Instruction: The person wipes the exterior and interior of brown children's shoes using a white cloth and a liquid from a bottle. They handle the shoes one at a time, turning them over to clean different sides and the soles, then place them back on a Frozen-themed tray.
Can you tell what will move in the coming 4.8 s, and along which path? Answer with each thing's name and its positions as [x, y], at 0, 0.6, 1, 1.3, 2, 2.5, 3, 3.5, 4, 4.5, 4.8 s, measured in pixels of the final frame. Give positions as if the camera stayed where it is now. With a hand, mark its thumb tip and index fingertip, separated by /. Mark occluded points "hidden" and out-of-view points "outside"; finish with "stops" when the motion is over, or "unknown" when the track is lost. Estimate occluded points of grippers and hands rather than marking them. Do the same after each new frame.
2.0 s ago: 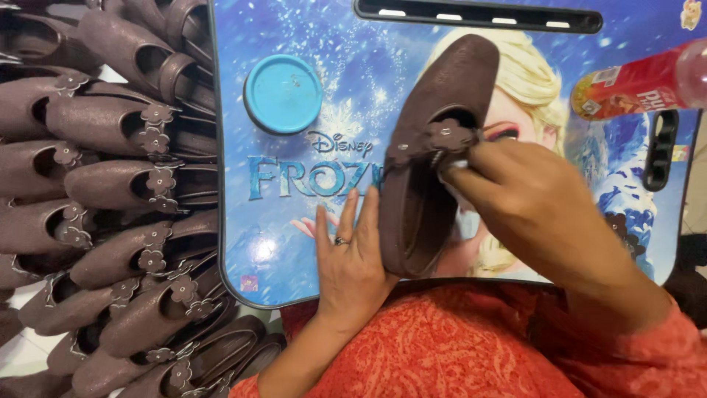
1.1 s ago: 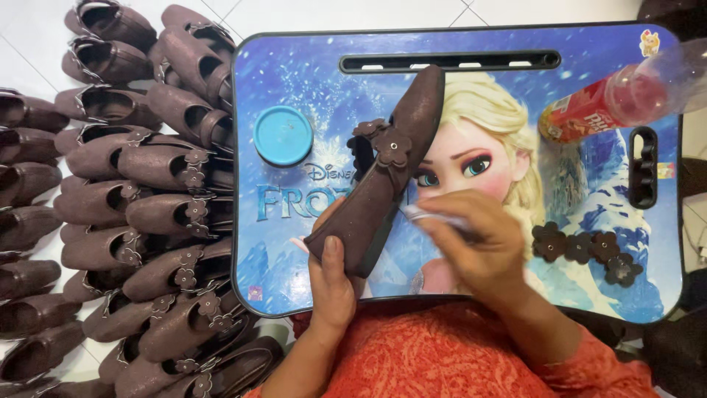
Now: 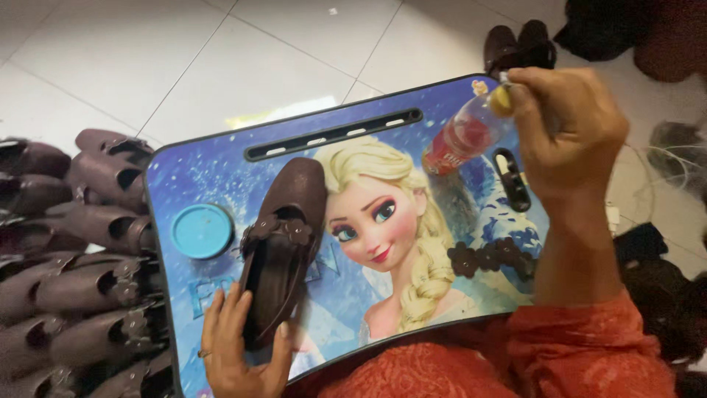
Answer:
brown shoe with flower strap: [282, 249] [282, 225] [284, 220] [286, 217] [304, 228] [302, 227] [303, 223] [301, 239] [311, 241] [308, 250] [310, 234]
white cloth: [506, 80] [552, 102] [556, 147] [559, 170] [540, 184] [342, 259] [316, 234] [357, 243] [382, 236] [347, 220] [304, 271]
plastic bottle with red label and yellow cap: [466, 133] [490, 127] [544, 155] [527, 151] [482, 142] stops
left hand: [281, 321]/[244, 294] [316, 262]/[287, 249] [308, 237]/[282, 244] [295, 223]/[286, 239] [297, 230]/[302, 263] [312, 233]/[305, 252] [310, 240]/[308, 258] [334, 258]/[309, 273] [292, 261]/[300, 275] [304, 267]/[304, 284] [320, 278]/[312, 271]
right hand: [523, 91]/[521, 86] [528, 102]/[544, 86] [584, 130]/[555, 126] [593, 139]/[576, 138] [530, 194]/[536, 180] [353, 263]/[348, 249] [334, 242]/[324, 227] [370, 236]/[364, 225] [398, 221]/[390, 205] [333, 226]/[331, 212] [309, 260]/[299, 245]

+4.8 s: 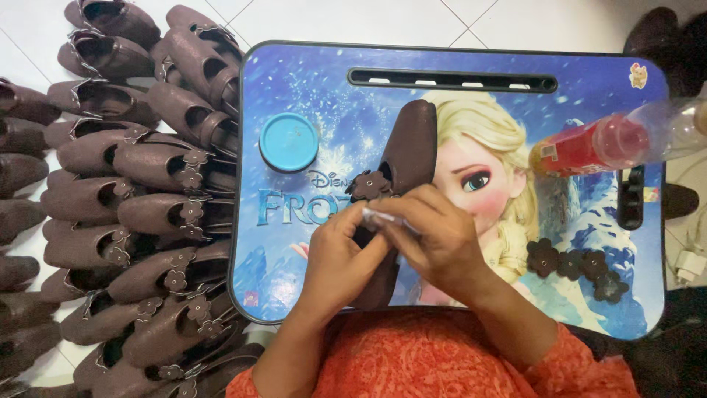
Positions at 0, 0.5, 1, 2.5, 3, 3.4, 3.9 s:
brown shoe with flower strap: [395, 182] [379, 201] [351, 194] [366, 214] [369, 230] [378, 234] [393, 258]
white cloth: [384, 219] [423, 204] [397, 229] [490, 228] [447, 210] [449, 175] [463, 199]
left hand: [393, 230]/[384, 221] [370, 221]/[356, 236] [322, 198]/[344, 195] [392, 264]/[378, 249] [323, 214]/[320, 201] [338, 237]/[341, 215] [372, 249]/[391, 217]
right hand: [392, 209]/[389, 191] [410, 208]/[412, 196] [391, 234]/[391, 223] [479, 230]/[483, 220] [443, 216]/[446, 199] [440, 175]/[439, 162] [468, 184]/[469, 171]

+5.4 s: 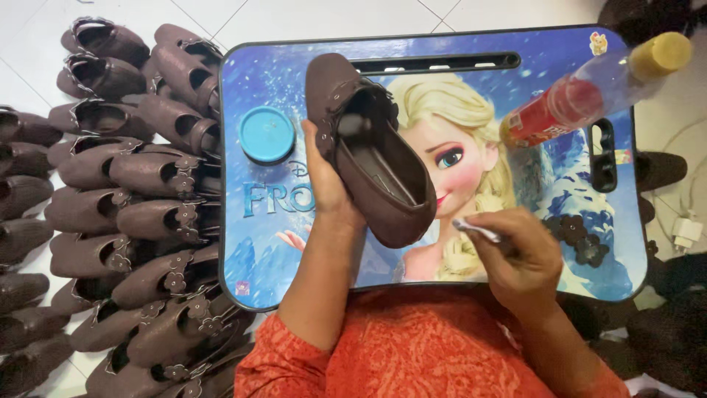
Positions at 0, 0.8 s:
brown shoe with flower strap: [370, 149] [358, 168]
white cloth: [475, 229] [472, 262]
left hand: [304, 123]/[352, 98] [298, 179]/[338, 143]
right hand: [466, 233]/[472, 221] [452, 265]/[462, 248]

